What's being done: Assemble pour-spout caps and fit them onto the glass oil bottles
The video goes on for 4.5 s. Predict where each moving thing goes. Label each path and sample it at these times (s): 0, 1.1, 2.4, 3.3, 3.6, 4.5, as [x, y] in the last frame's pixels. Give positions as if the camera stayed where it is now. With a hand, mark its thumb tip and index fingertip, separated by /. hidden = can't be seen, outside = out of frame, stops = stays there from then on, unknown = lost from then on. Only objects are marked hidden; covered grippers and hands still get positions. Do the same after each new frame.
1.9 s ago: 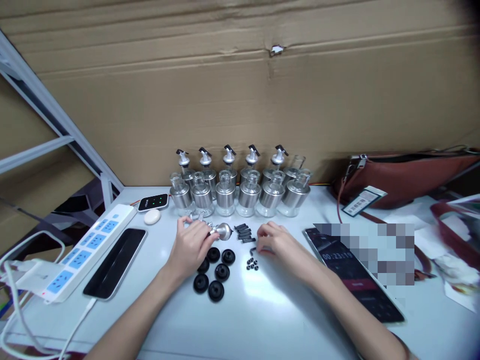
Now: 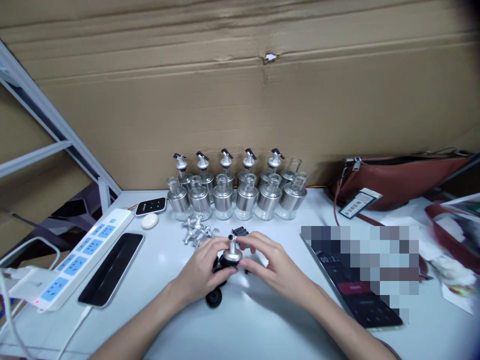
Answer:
left hand: [234, 266]/[232, 253] [240, 280]/[241, 262] [229, 260]/[230, 253] stops
right hand: [238, 259]/[231, 245] [244, 248]/[240, 253] [263, 261]/[254, 262] [262, 272]/[247, 265] [261, 269]/[245, 267] [248, 274]/[240, 273]

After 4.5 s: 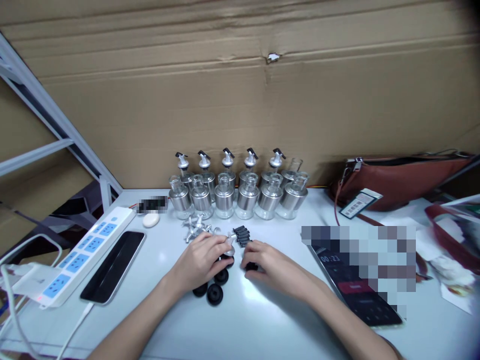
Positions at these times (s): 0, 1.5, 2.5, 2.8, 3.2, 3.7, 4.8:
silver pour spout: [229, 244] [237, 258] [229, 260] [228, 260] [231, 256] [229, 262] [194, 219]
round black stopper: hidden hidden [239, 263] [236, 262] [240, 258] [240, 265] [240, 250]
left hand: [231, 257]/[232, 250] [236, 264]/[234, 262] [225, 259]/[221, 260] [223, 256]/[219, 259] [228, 257]/[225, 249] [222, 264]/[223, 254] [195, 218]/[195, 216]
right hand: [248, 272]/[241, 272] [236, 257]/[237, 250] [236, 267]/[248, 269] [238, 269]/[240, 275] [238, 248]/[243, 261] [235, 270]/[249, 270] [249, 256]/[238, 252]

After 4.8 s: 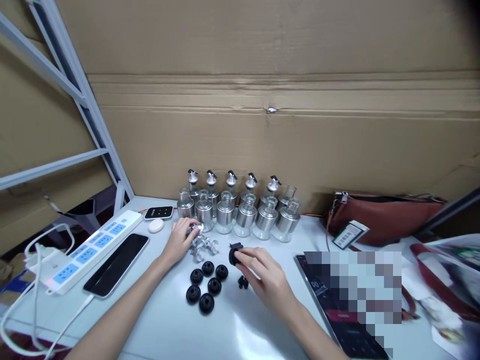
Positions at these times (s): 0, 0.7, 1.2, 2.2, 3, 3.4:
round black stopper: [235, 256] [223, 297] stops
glass oil bottle with steel sleeve: [269, 198] [269, 198] [269, 198] [271, 184] [251, 262] [262, 274]
silver pour spout: [272, 186] [272, 186] [272, 186] [287, 156] [255, 228] [233, 275]
black spout lever: [276, 180] [276, 180] [276, 180] [292, 147] [252, 222] [227, 268]
left hand: [198, 228]/[198, 226] [200, 230]/[200, 225] [196, 226]/[198, 226] [202, 232]/[205, 227] [223, 278]/[226, 252] [223, 279]/[226, 268]
right hand: [243, 263]/[233, 257] [233, 304]/[222, 303] [227, 303]/[216, 278] [279, 161]/[290, 164] [238, 265]/[239, 249] [223, 284]/[230, 268]

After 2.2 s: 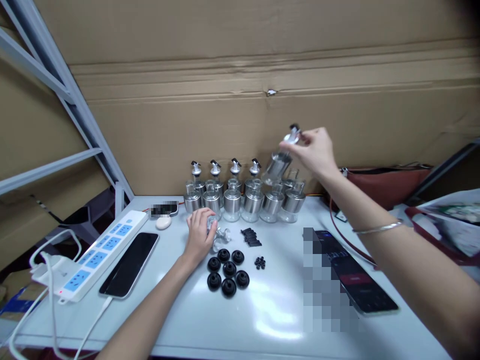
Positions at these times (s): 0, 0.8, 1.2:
glass oil bottle with steel sleeve: [277, 167] [271, 242] [282, 251]
silver pour spout: [292, 137] [270, 209] [256, 255]
black spout lever: [295, 128] [266, 203] [248, 250]
left hand: [213, 222]/[215, 217] [247, 259]/[244, 235] [249, 259]/[248, 250]
right hand: [283, 143]/[293, 145] [259, 245]/[257, 231] [248, 265]/[250, 249]

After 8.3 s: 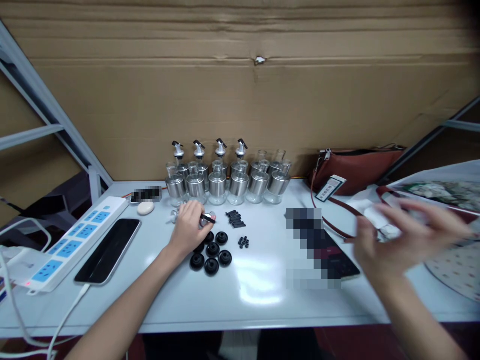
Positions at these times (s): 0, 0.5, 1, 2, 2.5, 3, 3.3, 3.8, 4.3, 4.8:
silver pour spout: [203, 219] [211, 224] [213, 234] [202, 219] [206, 219] [206, 219] [206, 219] [212, 217] [222, 224] [210, 214]
black spout lever: [209, 219] [216, 222] [218, 225] [243, 208] [236, 232] [234, 231] [241, 230] [236, 225] stops
left hand: [210, 215]/[204, 221] [213, 227]/[213, 223] [228, 239]/[221, 226] [214, 219]/[205, 207] [219, 221]/[213, 207] [218, 220]/[214, 205] [217, 219]/[213, 204] [216, 219]/[219, 211] [222, 226]/[228, 221] [211, 213]/[213, 213]
right hand: [332, 212]/[334, 205] [222, 227]/[215, 215] [220, 237]/[214, 217] [248, 202]/[252, 211] [243, 224]/[245, 227] [243, 231]/[239, 234] [250, 230]/[247, 233] [239, 221]/[236, 222] [230, 222]/[227, 226] [242, 221]/[243, 226]

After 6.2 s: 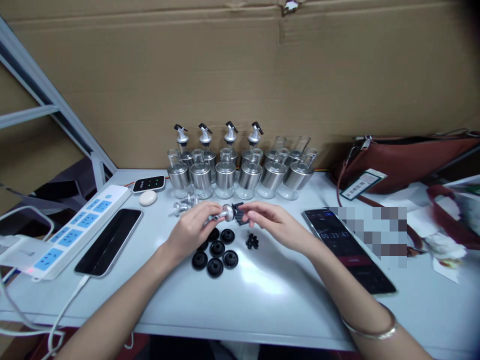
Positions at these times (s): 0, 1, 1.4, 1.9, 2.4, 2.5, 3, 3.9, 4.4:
silver pour spout: [226, 213] [226, 225] [222, 225] [226, 219] [170, 179] [183, 189] [203, 203] [199, 201] hidden
round black stopper: [235, 213] [232, 229] [228, 229] [233, 222] [245, 206] [242, 208] [235, 215] [228, 247] [231, 248]
left hand: [222, 218]/[224, 216] [224, 220]/[214, 230] [221, 214]/[208, 227] [223, 220]/[218, 221] [166, 179]/[172, 189] [185, 188]/[186, 188] [212, 208]/[207, 197] [203, 199]/[204, 198] [180, 149]/[167, 139]
right hand: [248, 215]/[238, 215] [229, 220]/[240, 229] [231, 233]/[235, 241] [231, 219]/[240, 225] [248, 215]/[253, 219] [247, 214]/[249, 215] [239, 222]/[233, 217] [237, 246]/[228, 251] [239, 236]/[234, 243]

